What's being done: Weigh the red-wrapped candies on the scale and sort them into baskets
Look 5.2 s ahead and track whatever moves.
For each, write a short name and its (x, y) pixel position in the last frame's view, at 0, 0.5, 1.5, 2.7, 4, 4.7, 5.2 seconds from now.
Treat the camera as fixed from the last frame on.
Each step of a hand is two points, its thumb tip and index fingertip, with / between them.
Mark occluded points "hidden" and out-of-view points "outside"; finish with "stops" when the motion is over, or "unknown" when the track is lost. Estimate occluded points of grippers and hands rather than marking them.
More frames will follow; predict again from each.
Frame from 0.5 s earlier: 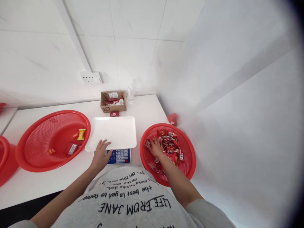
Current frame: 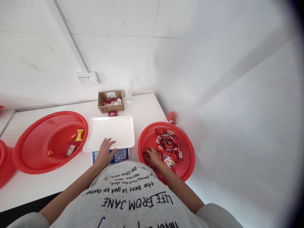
dark red candy packet with white lettering: hidden hidden hidden (109, 133) (100, 137) (100, 141) (97, 138)
wide dark red candy packet: hidden hidden (160, 153) (108, 140) stops
orange-red wrapped candy: hidden hidden hidden hidden hidden (124, 135) (105, 143)
left hand: (114, 148)/(115, 143) (115, 149)/(115, 144) (118, 152)/(120, 146) (110, 144)/(113, 136) (102, 143)/(106, 137) (101, 143)/(102, 136) (106, 146)/(107, 136)
right hand: (146, 157)/(144, 152) (143, 155)/(142, 150) (157, 141)/(152, 142) (130, 136)/(132, 134) unknown

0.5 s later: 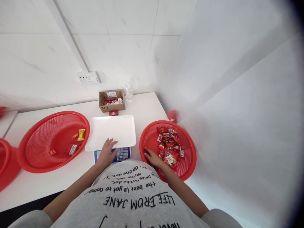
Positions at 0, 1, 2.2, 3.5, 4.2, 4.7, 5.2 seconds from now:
dark red candy packet with white lettering: hidden hidden (110, 132) (102, 136) (101, 140) (99, 137) (100, 136)
wide dark red candy packet: hidden (161, 151) (109, 139) stops
orange-red wrapped candy: hidden hidden hidden hidden (126, 134) (106, 142) (109, 140)
left hand: (116, 148)/(117, 143) (120, 150)/(121, 145) (111, 143)/(114, 135) (104, 142)/(107, 137) (102, 142)/(104, 136) (108, 145)/(108, 135) (112, 142)/(111, 132)
right hand: (145, 154)/(144, 148) (158, 139)/(153, 141) (132, 135)/(133, 133) unknown

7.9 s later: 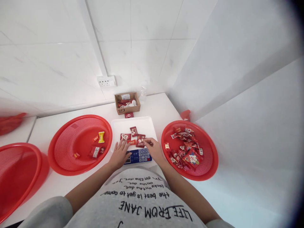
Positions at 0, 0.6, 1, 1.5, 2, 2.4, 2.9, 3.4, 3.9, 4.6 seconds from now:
red plastic basket: (80, 144) (80, 144) (80, 144) (80, 144) (80, 144) (76, 150) (72, 162) (38, 186) (42, 187) (42, 187)
red plastic basket: (17, 179) (17, 179) (17, 179) (17, 179) (17, 179) (17, 179) outside (42, 122) (73, 121) (83, 120)
small red and white candy: (141, 141) (132, 139) stops
left hand: (130, 152)/(131, 143) (133, 151)/(134, 144) (138, 145)/(136, 135) (139, 144)/(139, 133) (78, 145)/(65, 139) (55, 154)/(37, 158) (52, 148)/(47, 143) (52, 148)/(62, 140) (62, 146)/(72, 138) (103, 132)/(103, 128)
right hand: (145, 141)/(144, 141) (159, 149)/(157, 143) stops

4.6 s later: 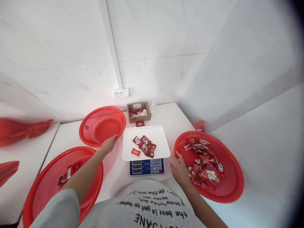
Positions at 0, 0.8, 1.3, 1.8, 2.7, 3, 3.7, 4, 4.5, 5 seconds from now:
dark red candy packet with white lettering: (137, 141) (137, 141) (137, 141) (138, 138) (113, 126) (97, 132) stops
small dark red candy packet: (145, 140) (145, 140) (145, 140) (145, 140) (145, 140) (145, 140) (145, 140) (145, 140) (143, 139) (128, 135)
orange-red wrapped candy: (136, 152) (136, 152) (135, 148) (114, 131) stops
small red and white candy: (144, 147) (144, 147) (144, 147) (144, 147) (144, 147) (143, 149) (114, 130) (109, 126) stops
left hand: (117, 139)/(117, 135) (122, 140)/(121, 134) (134, 148)/(138, 146) (135, 140)/(139, 136) (118, 129)/(122, 131) (138, 148)/(140, 144) (118, 130)/(117, 128) (133, 140)/(136, 135) (141, 141)/(145, 139) (121, 128)/(117, 124)

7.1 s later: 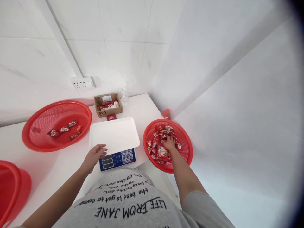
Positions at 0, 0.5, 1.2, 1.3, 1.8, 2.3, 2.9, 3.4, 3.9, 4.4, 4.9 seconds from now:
orange-red wrapped candy: hidden hidden hidden hidden hidden hidden (111, 147) (106, 144) (100, 144) stops
dark red candy packet with white lettering: hidden hidden hidden hidden hidden (123, 144) (119, 144) (122, 146) (109, 140) stops
left hand: (108, 147)/(107, 146) (114, 147)/(113, 146) (116, 150)/(115, 149) (117, 150)/(116, 148) (118, 151)/(117, 150) (126, 148)/(126, 148) (113, 151)/(115, 147) (115, 151)/(116, 145) (120, 152)/(122, 142) (124, 153)/(126, 142) (113, 156)/(113, 147)
right hand: (162, 140)/(166, 135) (159, 132)/(160, 126) (147, 151)/(146, 142) (148, 150)/(147, 142) (158, 133)/(158, 130) (126, 135)/(127, 132) (120, 138)/(121, 133) (124, 140)/(128, 132) (148, 141)/(149, 134) (155, 154)/(156, 147) (159, 145)/(157, 145)

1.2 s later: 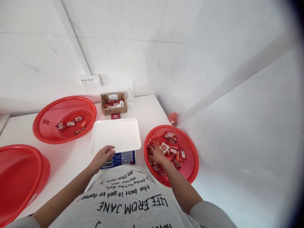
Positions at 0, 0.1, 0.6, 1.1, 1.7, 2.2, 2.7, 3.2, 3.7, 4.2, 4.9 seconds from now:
orange-red wrapped candy: hidden hidden hidden hidden (109, 148) (105, 144) (99, 143) stops
dark red candy packet with white lettering: hidden hidden hidden (121, 148) (118, 146) (120, 148) (109, 140) stops
red candy with white label: hidden hidden hidden hidden hidden hidden hidden hidden (161, 151) (128, 148) (120, 146)
left hand: (116, 151)/(115, 149) (116, 151)/(116, 148) (117, 152)/(117, 150) (126, 149)/(126, 149) (113, 150)/(115, 147) (115, 151)/(117, 144) (120, 152)/(123, 142) (124, 154)/(127, 143) (113, 156)/(113, 146) (115, 158)/(115, 147) (120, 157)/(124, 147)
right hand: (148, 155)/(148, 145) (149, 153)/(149, 145) (161, 138)/(162, 134) (127, 137)/(128, 134) (121, 138)/(122, 133) (125, 141)/(130, 133) (149, 145)/(152, 137) (156, 159)/(158, 152) (161, 150)/(159, 149) (131, 145)/(132, 145) (151, 147)/(151, 143)

